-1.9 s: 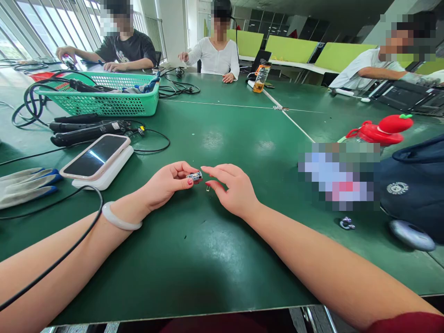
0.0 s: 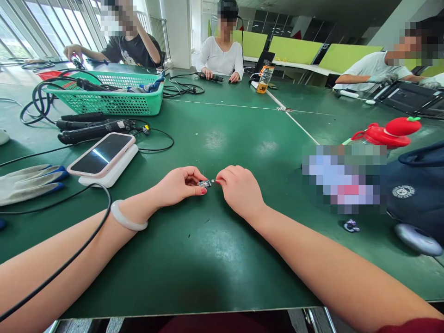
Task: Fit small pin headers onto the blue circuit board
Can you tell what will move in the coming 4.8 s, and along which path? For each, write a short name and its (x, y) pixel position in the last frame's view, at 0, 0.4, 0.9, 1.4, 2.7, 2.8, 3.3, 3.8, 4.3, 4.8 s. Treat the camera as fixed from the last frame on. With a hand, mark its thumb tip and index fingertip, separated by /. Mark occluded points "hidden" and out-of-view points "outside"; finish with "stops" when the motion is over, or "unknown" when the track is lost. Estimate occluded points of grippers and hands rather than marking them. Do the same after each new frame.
small blue circuit board: (205, 184) (204, 186) (203, 185) (204, 182) (174, 166) (174, 166) (174, 165) (175, 167) (182, 170) (184, 168)
left hand: (208, 192)/(205, 183) (208, 195)/(205, 187) (208, 192)/(205, 184) (208, 186)/(212, 179) (177, 168)/(178, 166) (178, 168)/(178, 167) (177, 167)/(178, 163) (179, 169)/(179, 169) (186, 173)/(187, 173) (189, 171)/(190, 172)
right hand: (218, 180)/(218, 184) (208, 184)/(209, 188) (210, 182)/(207, 182) (204, 188)/(210, 186) (209, 186)/(212, 191) (209, 186)/(212, 192) (209, 188)/(212, 193) stops

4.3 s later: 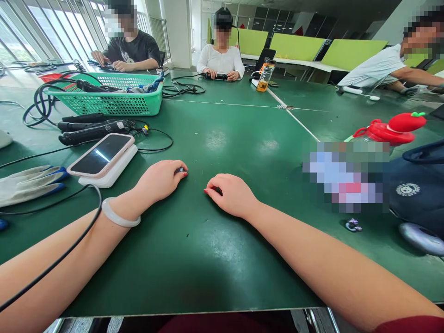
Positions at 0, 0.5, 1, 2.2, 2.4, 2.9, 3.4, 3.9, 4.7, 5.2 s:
small blue circuit board: (181, 169) (183, 168) (187, 171) (187, 175) stops
left hand: (185, 172)/(186, 172) (188, 171)/(189, 171) (191, 173)/(193, 174) (193, 178)/(195, 177) stops

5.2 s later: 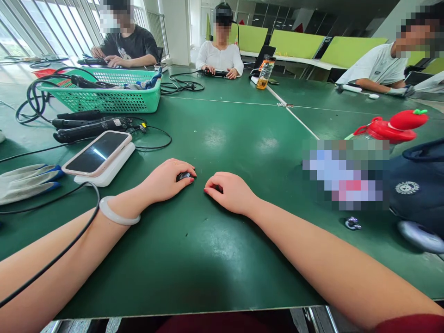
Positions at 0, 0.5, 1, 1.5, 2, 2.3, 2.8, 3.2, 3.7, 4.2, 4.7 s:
small blue circuit board: (185, 175) (185, 175) (185, 175) (183, 164) (187, 168) (193, 176) (188, 167) (194, 184) (195, 174) (204, 178) (201, 182)
small white-tipped pin header: hidden hidden hidden (185, 180) (187, 187) (202, 195) stops
small dark pin header: hidden hidden hidden (188, 181) (215, 192) stops
small metallic pin header: hidden hidden hidden hidden (197, 192) (197, 192) (203, 187) (209, 182) (208, 177) (209, 177) (205, 182)
left hand: (194, 179)/(196, 178) (194, 179)/(196, 177) (194, 179)/(196, 178) (192, 163)/(193, 164) (197, 167)/(199, 168) (199, 171)/(204, 173) (193, 166)/(197, 166) (203, 178)/(205, 184) (201, 177)/(203, 174) (206, 184)/(208, 171) (203, 188)/(208, 174)
right hand: (207, 189)/(208, 193) (207, 190)/(208, 194) (207, 190)/(208, 194) (208, 189)/(208, 194) (207, 189)/(207, 193) (207, 189)/(208, 193) (203, 195)/(197, 195) (208, 183)/(207, 185) (212, 177)/(212, 177) (209, 178)/(208, 178) (207, 184)/(206, 184)

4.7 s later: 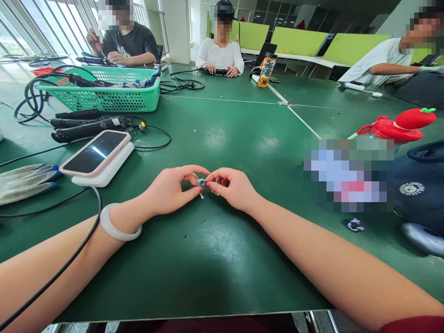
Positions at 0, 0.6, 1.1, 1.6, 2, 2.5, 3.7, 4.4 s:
small blue circuit board: (201, 182) (193, 176) (188, 175) (192, 173) (195, 177) (198, 182) (197, 182) (196, 179)
left hand: (203, 189)/(208, 175) (195, 181)/(198, 175) (190, 180)/(195, 177) (197, 177)/(200, 171) (199, 181)/(203, 173) (202, 187)/(202, 180) (201, 187)/(199, 179) (199, 184)/(196, 177)
right hand: (207, 184)/(206, 184) (216, 186)/(218, 191) (217, 183)/(218, 189) (218, 190)/(218, 189) (218, 187)/(218, 191) (217, 186)/(217, 189) (203, 192)/(206, 194) (203, 189)/(207, 190)

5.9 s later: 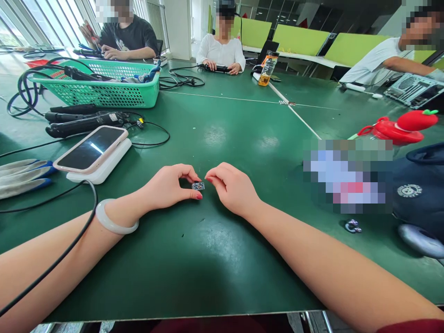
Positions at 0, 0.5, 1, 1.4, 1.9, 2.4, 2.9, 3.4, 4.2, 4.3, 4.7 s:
small blue circuit board: (198, 186) (195, 182) (194, 182) (194, 181) (174, 154) (172, 151) (190, 165) (189, 166) (191, 173) (193, 174) (196, 178)
left hand: (204, 196)/(198, 183) (201, 192)/(193, 181) (202, 190)/(193, 181) (200, 189)/(193, 180) (180, 154)/(174, 153) (177, 147)/(171, 151) (198, 167)/(191, 164) (195, 170)/(188, 165) (198, 182)/(189, 172) (198, 183)/(190, 174) (203, 187)/(195, 178)
right hand: (211, 177)/(206, 181) (213, 185)/(213, 185) (216, 184)/(215, 185) (221, 181)/(214, 182) (221, 181)/(213, 182) (221, 181)/(213, 184) (201, 192)/(195, 181) (195, 191)/(194, 194) (204, 177)/(199, 178) stops

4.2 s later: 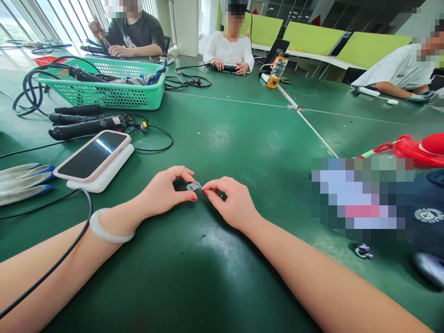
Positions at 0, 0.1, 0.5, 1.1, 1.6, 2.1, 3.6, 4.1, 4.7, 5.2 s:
small blue circuit board: (194, 186) (195, 188) (198, 193) (199, 192) (199, 194) (199, 198) (174, 167) (150, 163) (180, 176) hidden
left hand: (200, 196)/(191, 184) (200, 198)/(192, 186) (206, 205)/(197, 192) (205, 201)/(196, 191) (203, 202)/(197, 193) (205, 207)/(200, 197) (179, 171)/(181, 164) (155, 165)/(155, 164) (188, 177)/(194, 174) (192, 183)/(199, 184)
right hand: (207, 191)/(202, 192) (208, 189)/(203, 189) (206, 190)/(205, 193) (212, 192)/(210, 190) (223, 195)/(221, 200) (209, 196)/(205, 202) (213, 192)/(214, 191) (221, 189)/(218, 190) (214, 196)/(210, 192) (221, 186)/(213, 189)

